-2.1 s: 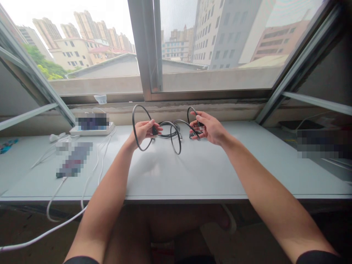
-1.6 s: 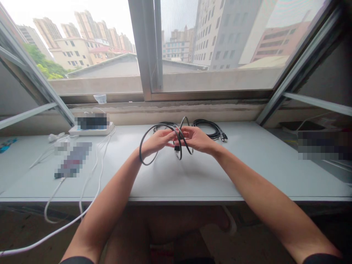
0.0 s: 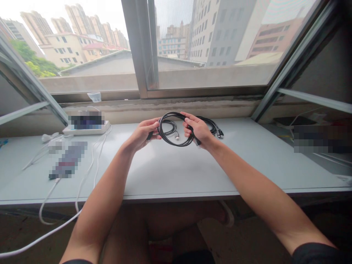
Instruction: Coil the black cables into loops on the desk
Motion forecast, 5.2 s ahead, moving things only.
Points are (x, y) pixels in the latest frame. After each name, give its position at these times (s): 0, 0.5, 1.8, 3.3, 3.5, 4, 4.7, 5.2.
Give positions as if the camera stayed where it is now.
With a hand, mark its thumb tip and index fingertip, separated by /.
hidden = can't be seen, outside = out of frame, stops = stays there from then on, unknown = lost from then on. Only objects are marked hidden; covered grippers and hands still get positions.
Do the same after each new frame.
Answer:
black cable: (174, 130) (173, 137) (165, 137) (167, 141) (167, 141) (165, 140) (172, 137) (164, 124)
left hand: (162, 124)/(166, 122) (164, 119)/(165, 127) (157, 121)/(160, 117) (166, 124)/(167, 124) (166, 126)/(169, 124) (159, 125)/(164, 124) (163, 127)/(165, 125) (159, 120)/(158, 119)
right hand: (183, 119)/(181, 113) (180, 120)/(182, 123) (177, 131)/(183, 139) (175, 131)/(177, 129) (177, 132)/(180, 135) (174, 131)/(176, 129) (178, 119)/(180, 127) unknown

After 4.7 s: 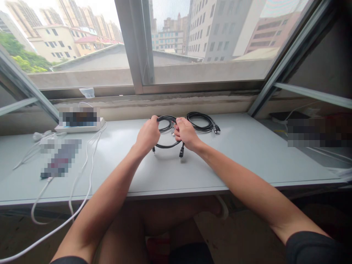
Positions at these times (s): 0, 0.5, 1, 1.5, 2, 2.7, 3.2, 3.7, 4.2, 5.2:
black cable: (167, 133) (160, 121) (160, 123) (159, 122) stops
black cable: (201, 122) (200, 122) (200, 122) (200, 119) (189, 112) (174, 119) (174, 123) (172, 120) (175, 118) (175, 118)
left hand: (159, 124)/(161, 122) (156, 116)/(154, 116) (153, 124)/(153, 120) (154, 111)/(153, 108) (173, 119)/(171, 119) (168, 121)/(162, 120) (175, 127)/(166, 124) (169, 121)/(164, 120) (167, 118)/(163, 118) (165, 122)/(165, 114)

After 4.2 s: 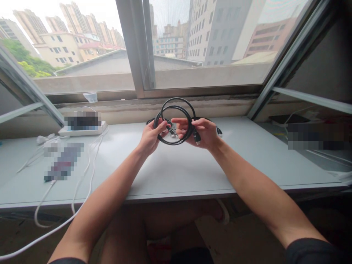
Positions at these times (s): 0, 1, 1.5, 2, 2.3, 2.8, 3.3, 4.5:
black cable: (176, 122) (176, 122) (168, 138) (170, 135) (171, 131) (168, 131) (161, 130) (165, 138)
left hand: (168, 122)/(164, 122) (166, 126)/(166, 118) (155, 138)/(160, 128) unknown
right hand: (191, 122)/(178, 120) (180, 120)/(180, 120) (186, 121)/(181, 131) (189, 133)/(200, 136) (191, 120)/(200, 128) (209, 116)/(201, 117) (200, 119)/(191, 112) (178, 142)/(171, 137)

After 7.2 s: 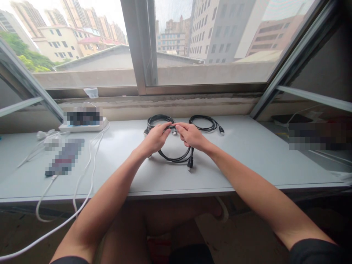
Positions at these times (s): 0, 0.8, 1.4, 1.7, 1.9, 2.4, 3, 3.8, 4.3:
black cable: (175, 144) (166, 139) (166, 142) (165, 141) (164, 141) (169, 141) (166, 127) (165, 121) (166, 120)
black cable: (204, 123) (204, 123) (204, 123) (204, 123) (204, 123) (204, 123) (201, 122) (205, 116) (207, 112)
left hand: (171, 131)/(173, 125) (161, 124)/(164, 123) (165, 128)/(168, 123) (162, 125)/(165, 122) (162, 125)/(164, 122) (165, 126)/(167, 120) (157, 115)/(160, 112) (158, 110)/(157, 107) (161, 129)/(162, 124)
right hand: (174, 127)/(171, 128) (176, 130)/(178, 129) (173, 135)/(181, 134) (175, 132)/(181, 137) (176, 133)/(180, 135) (174, 129)/(172, 125) (201, 117)/(200, 115) unknown

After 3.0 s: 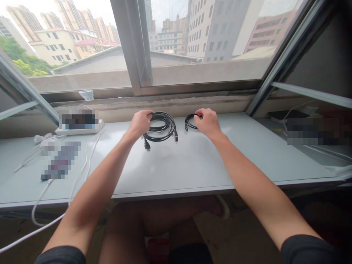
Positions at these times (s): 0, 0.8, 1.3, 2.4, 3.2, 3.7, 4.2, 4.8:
black cable: (159, 128) (160, 122) (160, 122) (155, 120) stops
black cable: (196, 122) (200, 115) (202, 111) (183, 112) (176, 116) (179, 118) (176, 119) (165, 125)
left hand: (152, 116)/(155, 113) (153, 111)/(153, 108) (157, 130)/(158, 125) (185, 122)/(176, 126) (173, 125)/(171, 125) (180, 127)/(171, 121) (170, 128)/(166, 117) (139, 112)/(137, 106)

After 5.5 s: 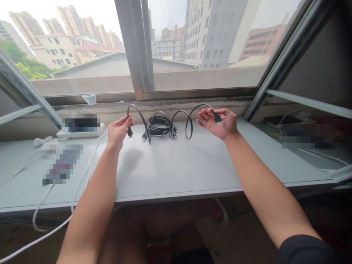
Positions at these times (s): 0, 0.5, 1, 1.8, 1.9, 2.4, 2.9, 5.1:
black cable: (172, 124) (164, 135) (165, 141) (168, 132) (169, 134) (174, 144) (170, 138) (165, 149)
left hand: (134, 117)/(131, 116) (155, 127)/(156, 130) (174, 139)/(177, 135) (161, 133)/(157, 130) (160, 136)/(158, 132) (169, 133)/(167, 130) (159, 123)/(161, 133) (162, 135)/(166, 132)
right hand: (215, 111)/(213, 111) (188, 122)/(186, 122) (167, 144)/(172, 142) (179, 124)/(185, 127) (178, 126)/(182, 124) (177, 123)/(173, 125) (178, 122)/(177, 127) (173, 137)/(172, 138)

